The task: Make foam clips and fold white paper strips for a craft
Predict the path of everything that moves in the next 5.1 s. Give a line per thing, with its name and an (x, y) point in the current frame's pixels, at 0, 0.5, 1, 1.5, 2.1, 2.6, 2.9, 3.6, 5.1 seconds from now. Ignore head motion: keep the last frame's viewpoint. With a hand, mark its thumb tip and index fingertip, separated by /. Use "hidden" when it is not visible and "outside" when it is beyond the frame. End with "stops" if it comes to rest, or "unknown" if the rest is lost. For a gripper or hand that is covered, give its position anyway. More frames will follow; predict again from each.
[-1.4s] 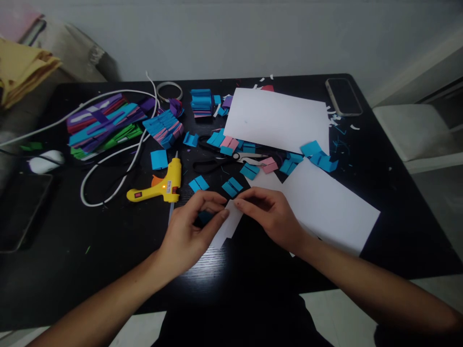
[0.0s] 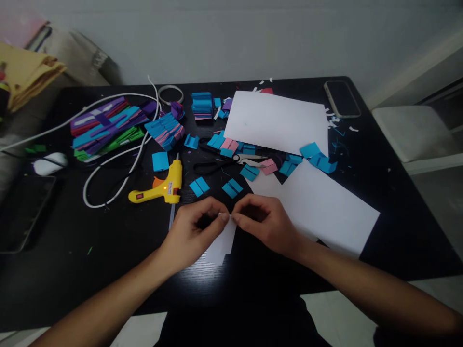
white paper strip: (221, 241) (222, 232) (230, 231) (228, 222) (228, 215) (227, 219) (227, 211) (231, 223) (222, 225)
left hand: (227, 213)/(227, 219) (223, 208)/(223, 214) (218, 206)/(220, 208) (224, 209)/(225, 206) (226, 211)/(225, 200) (220, 202)/(221, 198) (220, 205)/(220, 200) (221, 209)/(221, 204) (212, 216)/(226, 210)
right hand: (231, 218)/(233, 219) (233, 213)/(235, 214) (232, 208)/(236, 212) (237, 196)/(232, 204) (231, 212)/(230, 199) (233, 212)/(235, 200) (230, 215)/(234, 208) (234, 211)/(231, 203) (240, 205)/(228, 209)

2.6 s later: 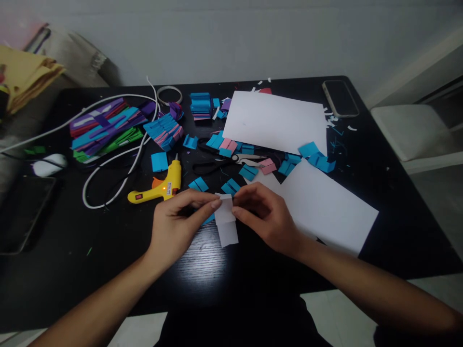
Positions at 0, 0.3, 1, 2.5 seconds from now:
left hand: (219, 202)/(219, 198) (219, 205)/(219, 200) (219, 208)/(220, 204) (211, 216)/(224, 210)
right hand: (231, 211)/(234, 200) (229, 214)/(233, 208) (232, 211)/(230, 203) (238, 205)/(227, 208)

